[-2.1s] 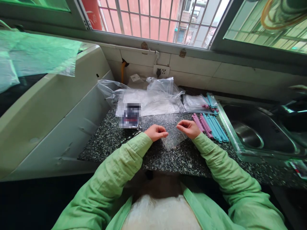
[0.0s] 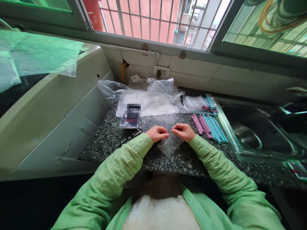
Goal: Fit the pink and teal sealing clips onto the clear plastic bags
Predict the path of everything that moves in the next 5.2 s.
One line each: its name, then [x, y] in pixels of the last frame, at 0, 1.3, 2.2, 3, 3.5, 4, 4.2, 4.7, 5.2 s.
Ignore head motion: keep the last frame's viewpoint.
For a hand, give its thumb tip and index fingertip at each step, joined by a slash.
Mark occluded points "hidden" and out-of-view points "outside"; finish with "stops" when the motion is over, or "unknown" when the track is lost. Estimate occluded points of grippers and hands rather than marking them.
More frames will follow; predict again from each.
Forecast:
left hand: [172, 136]/[167, 138] [170, 134]/[166, 136] [168, 130]/[165, 132] [169, 131]/[165, 132] [168, 128]/[164, 130] stops

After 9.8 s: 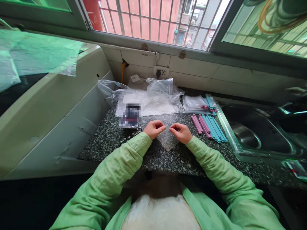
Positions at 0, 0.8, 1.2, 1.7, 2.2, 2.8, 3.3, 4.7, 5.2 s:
small clear plastic bag: [167, 138] [167, 138] [167, 137] [166, 134] [166, 134] [166, 134] [165, 132] [165, 129] [166, 126]
left hand: [167, 127]/[164, 129] [166, 126]/[164, 127] [166, 125]/[164, 127] [163, 122]/[161, 124] [163, 122]/[161, 125] [163, 122]/[161, 125] [160, 120]/[159, 123] stops

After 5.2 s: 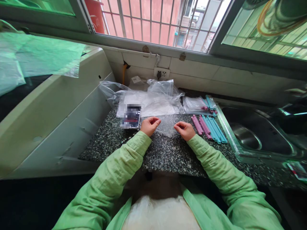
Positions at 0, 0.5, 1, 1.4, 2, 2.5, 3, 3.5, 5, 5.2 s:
small clear plastic bag: [166, 127] [166, 128] [166, 135] [165, 135] [163, 130] [163, 130] [163, 131] [163, 132] [163, 134] [163, 136]
pink sealing clip: [196, 125] [196, 125] [196, 125] [196, 125] [196, 125] [193, 123] [187, 126] [184, 126] [176, 125] [171, 127]
left hand: [162, 120]/[160, 122] [159, 121]/[158, 123] [163, 126]/[162, 128] [167, 126]/[162, 127] [165, 123]/[162, 125] [164, 124]/[164, 125] [165, 124]/[166, 126] [165, 125]/[166, 127] [167, 126]/[167, 129] [166, 127]/[168, 129]
right hand: [174, 126]/[174, 129] [174, 126]/[175, 129] [171, 129]/[172, 130] [170, 130]/[171, 132] [182, 122]/[182, 123] [192, 124]/[195, 122] [187, 125]/[188, 126] [184, 123]/[186, 124] [176, 126]/[176, 126] [172, 129]/[172, 128]

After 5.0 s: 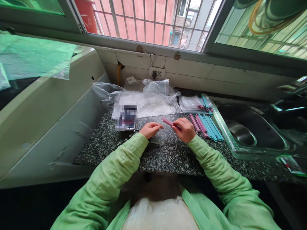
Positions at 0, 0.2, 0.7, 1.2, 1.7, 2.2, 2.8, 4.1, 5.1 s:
small clear plastic bag: [160, 135] [160, 136] [160, 137] [159, 139] [160, 141] [160, 142] [161, 142] [161, 141] [159, 138]
pink sealing clip: [172, 125] [167, 127] stops
left hand: [163, 126]/[164, 129] [162, 127]/[164, 129] [163, 130]/[163, 130] [161, 120]/[161, 132] stops
right hand: [173, 126]/[172, 125] [168, 129]/[169, 128] [166, 131]/[166, 129] [166, 132]/[166, 131] [166, 133]/[169, 133] [167, 133]/[169, 134] [167, 133]/[169, 134] [167, 133]/[169, 134] [168, 131]/[172, 130]

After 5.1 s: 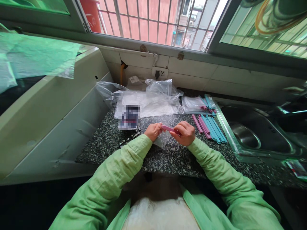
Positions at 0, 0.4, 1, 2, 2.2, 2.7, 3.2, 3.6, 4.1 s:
pink sealing clip: [170, 129] [169, 127] [171, 124] [178, 122] [180, 122] [180, 122] [177, 125] [177, 125] [182, 119]
left hand: [164, 121]/[165, 131] [161, 118]/[162, 128] [159, 116]/[161, 126] [157, 115]/[161, 125] [157, 115]/[161, 125] [155, 115]/[160, 125] [156, 115]/[160, 124] [161, 119]/[161, 125] [163, 123]/[162, 125]
right hand: [170, 132]/[174, 131] [174, 129]/[177, 129] [177, 126]/[178, 127] [179, 123]/[180, 121] [179, 123]/[180, 121] [179, 124]/[179, 122] [176, 126]/[177, 126] [177, 126]/[177, 126] [181, 121]/[181, 122]

